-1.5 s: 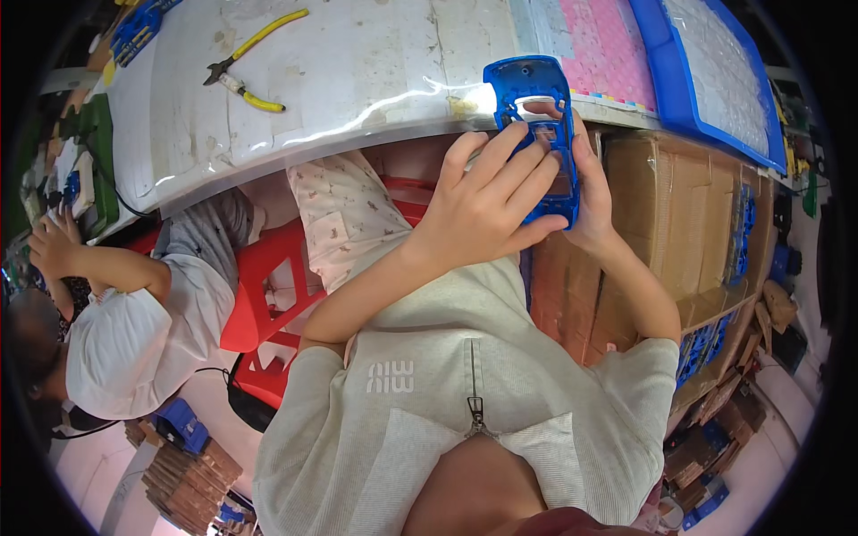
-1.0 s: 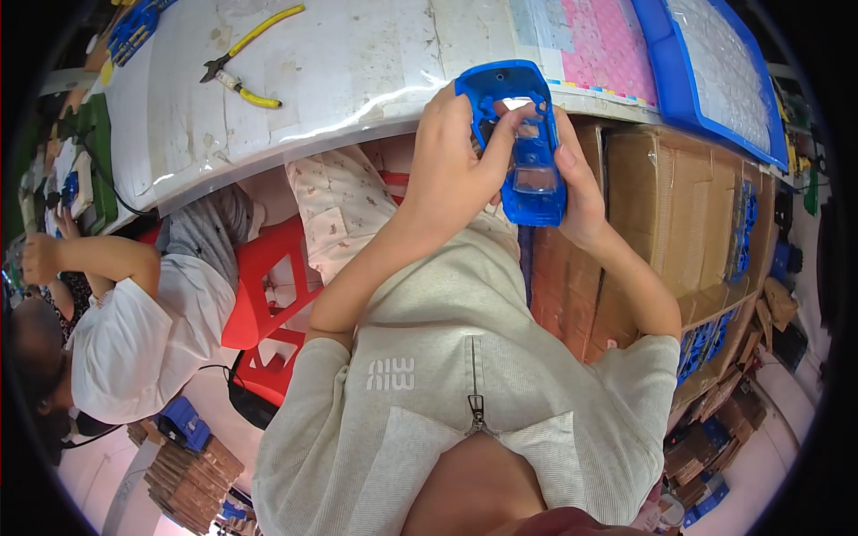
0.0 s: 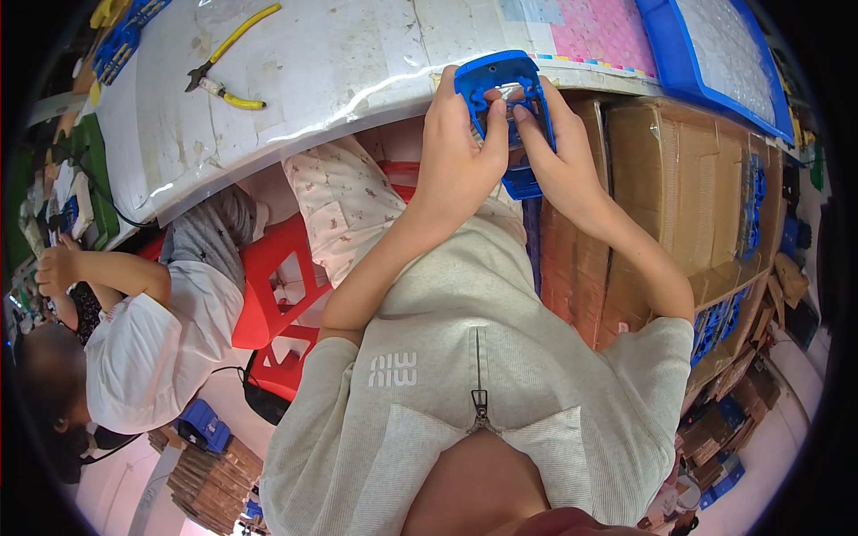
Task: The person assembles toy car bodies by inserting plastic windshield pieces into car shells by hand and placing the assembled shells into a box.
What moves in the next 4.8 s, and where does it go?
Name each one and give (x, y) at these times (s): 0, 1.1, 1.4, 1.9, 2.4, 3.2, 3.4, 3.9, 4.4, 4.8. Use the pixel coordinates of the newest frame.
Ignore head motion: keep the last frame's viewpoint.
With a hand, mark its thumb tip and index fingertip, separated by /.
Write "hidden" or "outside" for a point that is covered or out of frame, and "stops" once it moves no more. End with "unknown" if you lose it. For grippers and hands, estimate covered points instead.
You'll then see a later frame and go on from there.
blue toy car shell: (509, 121) (494, 113) (477, 105) (475, 103) (214, 125) (132, 111) (143, 140) (143, 140) (143, 140) hidden
blue toy car shell: hidden hidden hidden hidden hidden hidden hidden hidden (796, 239) (758, 129)
clear plastic windshield piece: (512, 118) (499, 113) (487, 110) (486, 103) hidden hidden hidden hidden hidden hidden
left hand: (498, 105)/(493, 96) (485, 96)/(470, 80) (467, 88)/(450, 76) (465, 88)/(453, 88) (188, 113)/(187, 106) (134, 97)/(125, 94) (176, 47)/(170, 39) outside outside (361, 15)/outside
right hand: (517, 107)/(517, 105) (502, 113)/(498, 98) (502, 125)/(489, 103) (508, 125)/(498, 105) (707, 148)/(706, 139) (754, 223)/(744, 228) (757, 241)/(746, 239) (732, 285)/(731, 289) (790, 244)/(793, 261) (775, 172)/(753, 138)

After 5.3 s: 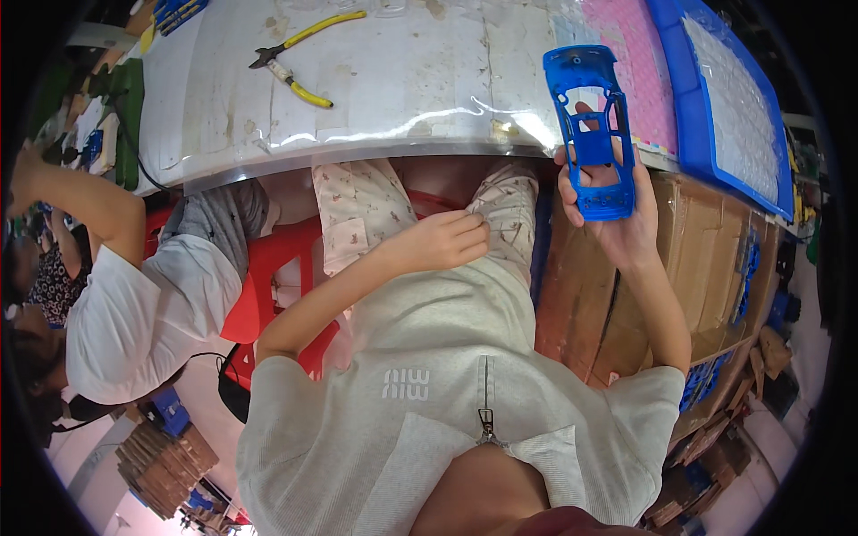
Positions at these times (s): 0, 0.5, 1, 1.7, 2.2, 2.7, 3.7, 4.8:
blue toy car shell: (593, 131) (605, 164) (609, 169) (597, 176) (592, 183) (592, 191) (573, 188) (567, 164)
clear plastic windshield piece: (493, 221) (560, 220) (587, 182) (582, 186) (576, 184) (576, 197) (557, 181) (547, 160)
left hand: (470, 247)/(483, 238) (533, 258)/(549, 262) (567, 234)/(591, 231) (563, 237)/(581, 235) (567, 237)/(580, 229) (559, 192)/(535, 153) (546, 172)/(534, 154) (543, 149)/(524, 126)
right hand: (641, 141)/(579, 113) (628, 157)/(583, 146) (626, 163)/(581, 136) (619, 165)/(576, 145) (613, 170)/(571, 147) (617, 172)/(572, 145) (563, 175)/(555, 168) (556, 177)/(548, 161)

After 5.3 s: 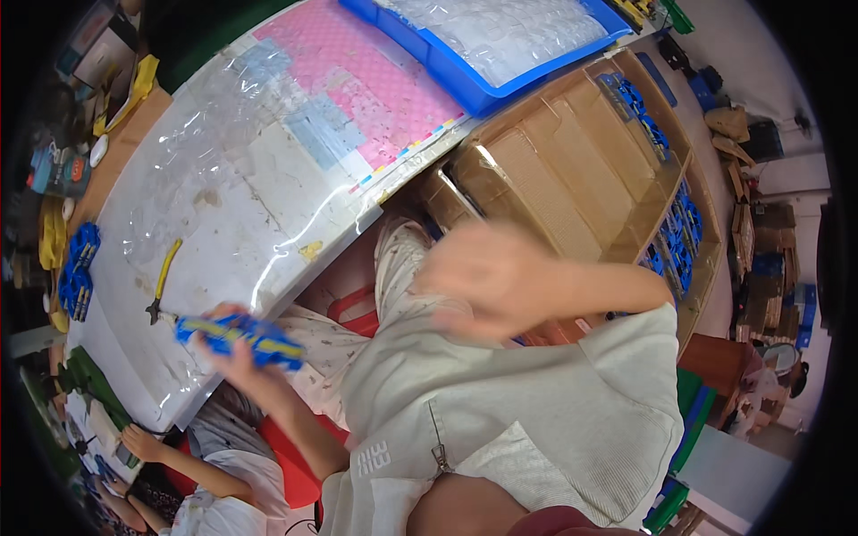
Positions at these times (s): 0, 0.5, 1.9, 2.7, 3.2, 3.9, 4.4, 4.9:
blue toy car shell: (241, 340) (123, 356) (99, 489) hidden hidden hidden hidden hidden
blue toy car shell: hidden (625, 94) (338, 152) (329, 195) (325, 198) (328, 194) stops
clear plastic windshield piece: hidden hidden hidden (226, 290) (226, 290) (265, 294) (313, 288) (331, 314)
left hand: (236, 333)/(205, 312) (133, 353)/(123, 364) (139, 263)/(137, 259) (293, 294)/(283, 301) (270, 278)/(243, 267) (321, 288)/(277, 273) (345, 310)/(341, 302) (358, 328)/(353, 315)
right hand: (456, 298)/(429, 269) (632, 99)/(631, 99) (390, 120)/(379, 156) (363, 168)/(361, 191) (362, 172)/(365, 196) (361, 168)/(370, 192) (362, 167)/(353, 188) (363, 169)/(336, 190)

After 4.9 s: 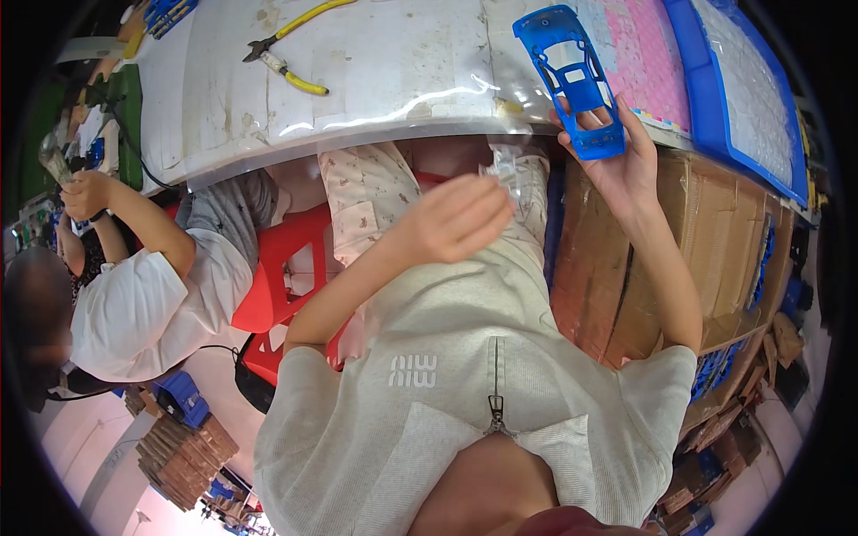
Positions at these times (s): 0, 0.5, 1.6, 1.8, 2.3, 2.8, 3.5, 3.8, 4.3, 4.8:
blue toy car shell: (572, 83) (572, 110) (570, 140) (571, 139) (557, 155) (550, 149) (551, 145) (549, 145) (547, 149) (545, 156)
clear plastic windshield piece: (509, 181) (560, 177) (573, 160) (576, 156) (565, 168) (556, 149) (557, 148) (554, 147) (552, 152) (549, 160)
left hand: (490, 212)/(503, 198) (523, 217)/(538, 219) (547, 193)/(567, 193) (567, 206)/(581, 188) (551, 128)/(525, 97) (544, 132)/(528, 118) (544, 130)/(532, 114) (543, 132)/(530, 118) (536, 145)/(510, 133) (529, 144)/(507, 108)
right hand: (622, 97)/(575, 86) (622, 126)/(568, 92) (615, 136)/(563, 103) (617, 135)/(566, 102) (600, 151)/(550, 115) (555, 138)/(550, 135) (560, 133)/(562, 138) (559, 133)/(560, 137) (558, 138)/(559, 142) (553, 140)/(546, 141)

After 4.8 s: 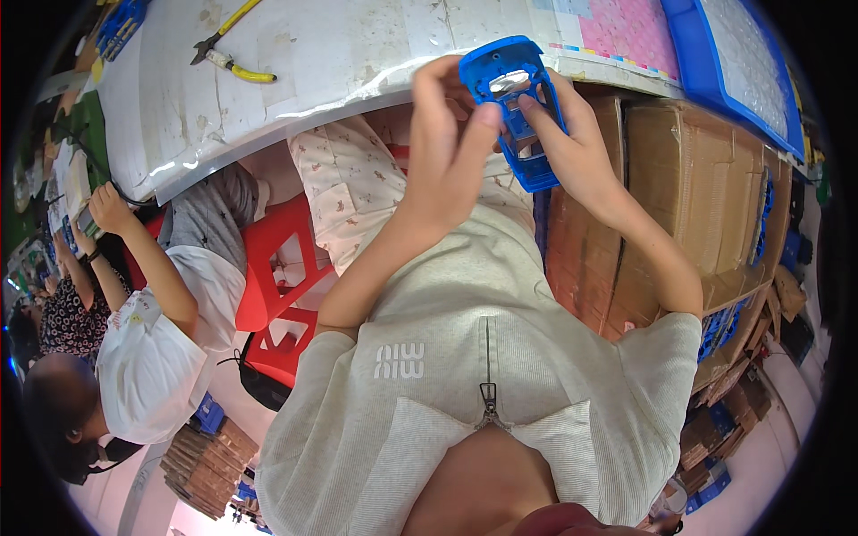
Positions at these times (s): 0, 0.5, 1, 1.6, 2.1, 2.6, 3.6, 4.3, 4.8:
blue toy car shell: (517, 113) (506, 108) (488, 101) (497, 92) (439, 95) (485, 114) (137, 117) (134, 158) (134, 158)
clear plastic windshield piece: (519, 115) (510, 108) (496, 105) (503, 94) (462, 92) (494, 125) hidden hidden hidden
left hand: (496, 100)/(467, 64) (496, 94)/(473, 82) (481, 82)/(448, 65) (505, 145)/(445, 98) (450, 114)/(437, 60) (432, 128)/(498, 81) (148, 118)/(132, 128) (256, 52)/(252, 34) (382, 23)/(379, 9)
right hand: (525, 95)/(519, 96) (516, 106)/(517, 102) (518, 119)/(498, 94) (520, 114)/(504, 87) (498, 172)/(488, 86) (576, 109)/(554, 8) (743, 215)/(744, 223) (673, 344)/(672, 347) (654, 341)/(650, 351)

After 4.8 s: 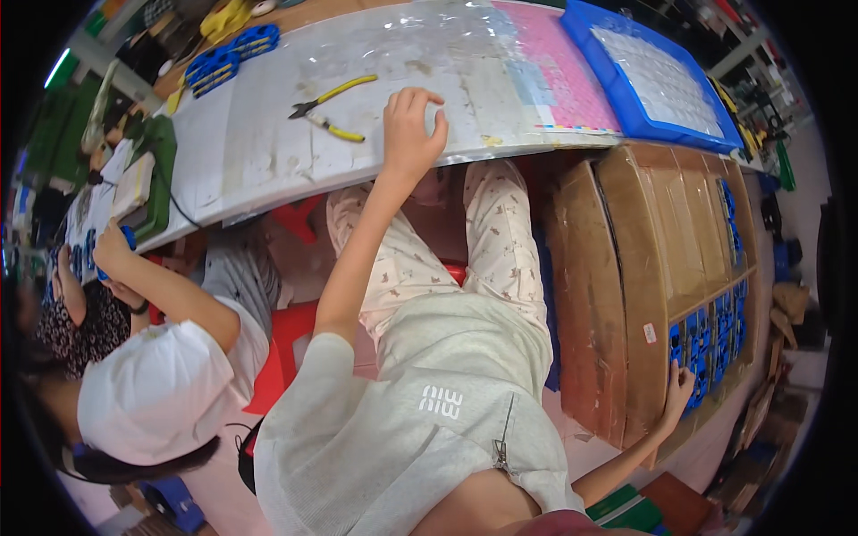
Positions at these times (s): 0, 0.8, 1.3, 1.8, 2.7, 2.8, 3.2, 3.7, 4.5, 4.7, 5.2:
blue toy car shell: (678, 351) (661, 254) (571, 172) (540, 181) (540, 173) (537, 171) (525, 174) (526, 176) (526, 173) (526, 172) (539, 172)
clear plastic windshield piece: hidden (480, 184) (485, 205) (525, 176) (542, 172) (539, 174) (530, 177) (527, 174) (526, 170) (527, 169) (538, 170)
left hand: (439, 113)/(438, 103) (468, 194)/(471, 187) (478, 245)/(487, 231) (505, 211)/(516, 197) (534, 215)/(541, 195) (531, 217)/(542, 195) (519, 160)/(510, 153) (519, 164)/(511, 162) (520, 163)/(509, 163) (520, 163)/(512, 160) (530, 162)/(531, 156)
right hand: (675, 362)/(675, 374) (684, 300)/(669, 239) (603, 164)/(556, 152) (567, 170)/(539, 160) (572, 169)/(539, 153) (566, 169)/(540, 157) (555, 166)/(532, 156) (530, 171)/(526, 167) (532, 167)/(530, 164) (534, 167)/(533, 163) (539, 169)/(541, 167)

